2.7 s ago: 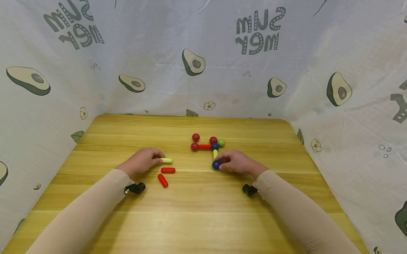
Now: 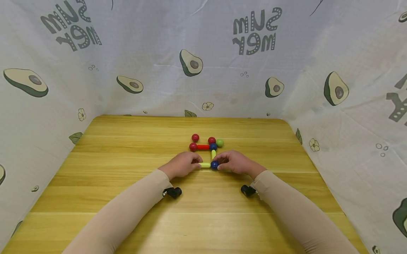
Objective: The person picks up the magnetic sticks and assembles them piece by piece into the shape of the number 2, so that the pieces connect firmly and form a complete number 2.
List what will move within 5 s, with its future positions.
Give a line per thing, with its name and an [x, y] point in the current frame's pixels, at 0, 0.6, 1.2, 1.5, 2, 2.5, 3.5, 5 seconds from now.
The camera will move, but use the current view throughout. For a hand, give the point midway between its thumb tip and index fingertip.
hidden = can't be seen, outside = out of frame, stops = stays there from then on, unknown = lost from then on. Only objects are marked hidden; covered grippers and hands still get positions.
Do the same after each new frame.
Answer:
red magnetic ball: [195, 138] [195, 138] [196, 138] [196, 138] [194, 136] [189, 135] [184, 162] [191, 164]
left hand: [209, 166] [201, 142] [204, 135] [204, 136] [203, 136] [198, 135] [193, 165] [200, 168]

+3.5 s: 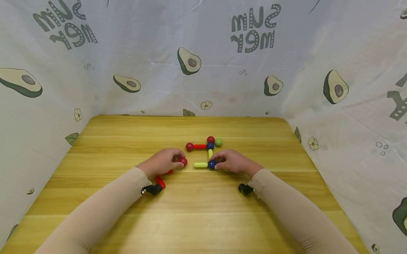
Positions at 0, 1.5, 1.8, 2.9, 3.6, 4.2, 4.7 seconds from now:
magnetic stick-and-ball assembly: [211, 152] [210, 152] [210, 152] [204, 148] stops
yellow-green magnetic stick: [201, 165] [201, 165] [201, 165] [194, 160] [192, 156] stops
red magnetic stick: [168, 172] [168, 172] [168, 172] [168, 172] [166, 171] [168, 170] [171, 161]
left hand: [192, 164] [198, 168] [198, 168] [193, 161] [174, 172] [177, 173] [179, 165]
right hand: [220, 165] [220, 165] [220, 165] [213, 161] [212, 158] stops

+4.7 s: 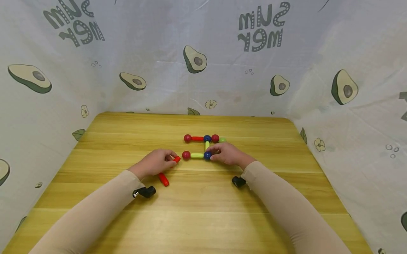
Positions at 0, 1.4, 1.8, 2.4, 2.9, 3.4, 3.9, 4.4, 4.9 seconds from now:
red magnetic stick: [176, 159] [182, 162] stops
left hand: [184, 163] [189, 161] [189, 161] [191, 162] [189, 159] [192, 150] [194, 152] stops
right hand: [215, 156] [214, 154] [214, 154] [214, 154] [214, 154] [214, 154] [214, 154] [221, 144] [229, 139]

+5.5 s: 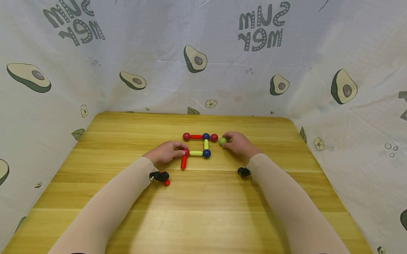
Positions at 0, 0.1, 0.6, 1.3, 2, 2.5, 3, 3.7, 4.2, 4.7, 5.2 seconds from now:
green magnetic ball: [223, 141] [224, 142] [210, 155] [186, 171] stops
right hand: [230, 142] [230, 142] [216, 157] [193, 176] [191, 177] [192, 177] [192, 176] [196, 170] [210, 153] stops

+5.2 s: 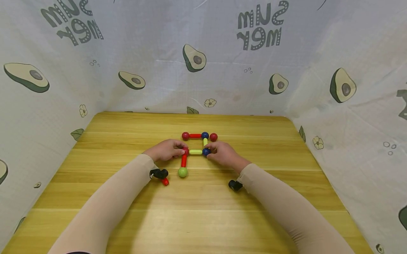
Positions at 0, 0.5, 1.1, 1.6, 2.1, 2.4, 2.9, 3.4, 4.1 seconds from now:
red magnetic stick: [165, 181] [165, 181] [165, 181] [165, 181] [164, 178] [163, 179] [177, 165] [193, 164] [194, 168]
left hand: [193, 151] [193, 151] [192, 150] [177, 165] [170, 178] [169, 178] [181, 168] [197, 167] [199, 170]

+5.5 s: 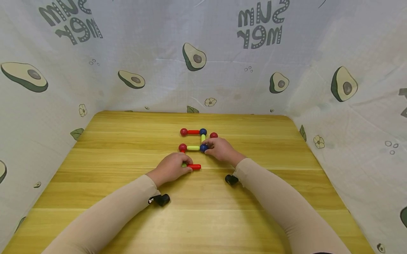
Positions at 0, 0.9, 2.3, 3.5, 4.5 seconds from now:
red magnetic ball: [214, 135] [214, 136] [215, 153] [207, 166] [207, 166]
right hand: [210, 149] [221, 136] [222, 156] [213, 170] [213, 169]

